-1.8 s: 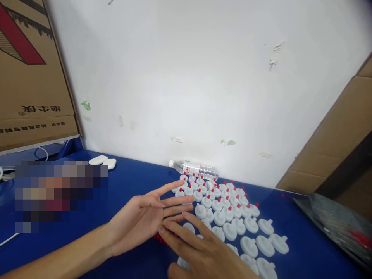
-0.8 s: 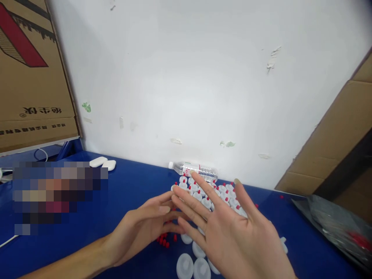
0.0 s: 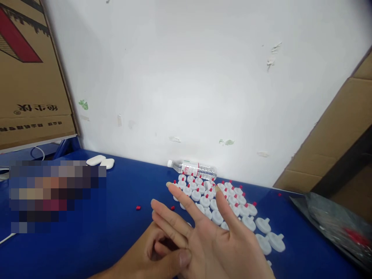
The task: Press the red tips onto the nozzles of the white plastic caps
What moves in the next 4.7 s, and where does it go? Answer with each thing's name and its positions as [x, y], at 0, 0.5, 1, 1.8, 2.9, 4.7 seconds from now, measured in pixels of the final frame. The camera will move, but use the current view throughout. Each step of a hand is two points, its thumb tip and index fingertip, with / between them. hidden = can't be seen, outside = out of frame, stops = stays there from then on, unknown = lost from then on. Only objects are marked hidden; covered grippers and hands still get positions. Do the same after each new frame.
left hand: [190, 252]/[192, 239] [191, 253]/[195, 242] [195, 252]/[198, 247] [193, 257]/[196, 248] [194, 264]/[195, 259] unknown
right hand: [210, 199]/[166, 183] [210, 204]/[166, 184] [212, 203]/[167, 183] [216, 188]/[167, 188] [216, 190]/[166, 189] [213, 193]/[160, 195]

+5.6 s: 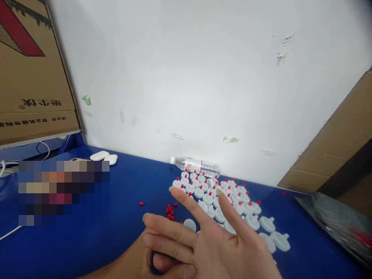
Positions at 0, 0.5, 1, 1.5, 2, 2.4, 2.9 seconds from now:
left hand: [198, 269]/[195, 271] [203, 270]/[200, 276] outside [203, 278]/[204, 275] [203, 277]/outside [203, 276]/outside [206, 275]/[202, 277]
right hand: [218, 189]/[167, 189] [219, 192]/[164, 196] [220, 196]/[165, 197] [217, 198]/[163, 202] [219, 199]/[167, 200] unknown

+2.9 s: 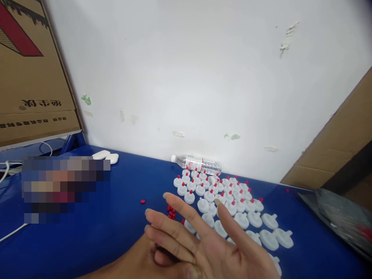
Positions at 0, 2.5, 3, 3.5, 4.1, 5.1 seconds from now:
right hand: [217, 197]/[166, 197] [210, 200]/[150, 206] [207, 199]/[153, 209] [206, 207]/[150, 224] [209, 201]/[155, 228] [206, 210]/[200, 173]

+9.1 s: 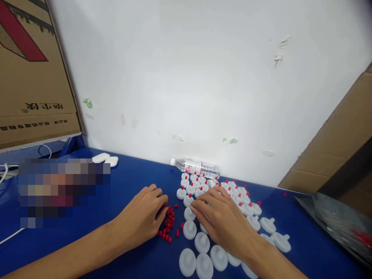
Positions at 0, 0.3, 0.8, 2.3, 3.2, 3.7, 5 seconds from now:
white plastic cap: hidden hidden hidden [199, 194] [189, 227] [202, 191] [204, 189]
left hand: [165, 205]/[164, 213] [170, 204]/[165, 213] [155, 206]/[181, 195] [162, 209]/[159, 217] [174, 220]/[172, 230] [168, 200]/[162, 212] [164, 206]/[159, 214]
right hand: [196, 208]/[192, 210] [190, 211]/[183, 199] [193, 208]/[184, 204] [204, 192]/[196, 192] [188, 227]/[182, 232] [203, 196]/[194, 188] [211, 193]/[210, 195]

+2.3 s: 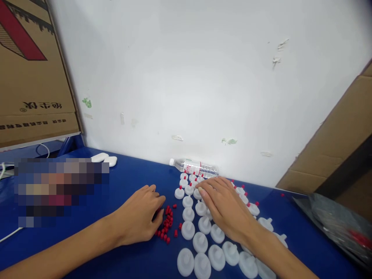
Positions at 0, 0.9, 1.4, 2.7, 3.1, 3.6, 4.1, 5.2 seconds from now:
white plastic cap: [198, 194] [188, 226] [200, 191] [202, 189] stops
white plastic cap: hidden [208, 199] hidden [207, 199] [205, 191] [188, 224] [203, 190] [202, 197]
left hand: [161, 209]/[158, 217] [173, 220]/[171, 229] [167, 200]/[161, 212] [163, 206]/[157, 214] [169, 202]/[164, 213] [175, 217]/[169, 234] [169, 193]/[154, 211] [163, 196]/[161, 207]
right hand: [203, 192]/[195, 192] [187, 226]/[180, 232] [202, 196]/[193, 188] [209, 193]/[209, 195] [205, 193]/[202, 191] [180, 223]/[182, 219] [208, 189]/[204, 189] [209, 188]/[210, 190]

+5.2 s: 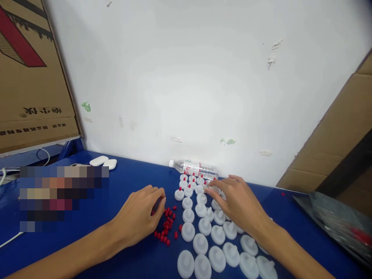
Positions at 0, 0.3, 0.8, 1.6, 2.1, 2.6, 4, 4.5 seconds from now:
white plastic cap: [179, 195] [179, 195] [179, 195] [179, 195] [175, 193] [169, 199] hidden hidden
white plastic cap: [209, 186] [190, 220] [183, 227] [209, 193] hidden hidden hidden hidden
left hand: [162, 198]/[161, 209] [171, 214]/[168, 218] [170, 216]/[162, 236] [164, 209]/[163, 216] [160, 186]/[159, 197] [163, 190]/[161, 204] [168, 196]/[163, 201] [165, 192]/[166, 198]
right hand: [207, 189]/[209, 191] [187, 220]/[185, 215] [188, 225]/[187, 240] [208, 190]/[203, 193] [168, 204]/[171, 195] [174, 200]/[168, 202] [180, 197]/[175, 195] [175, 200]/[166, 189]

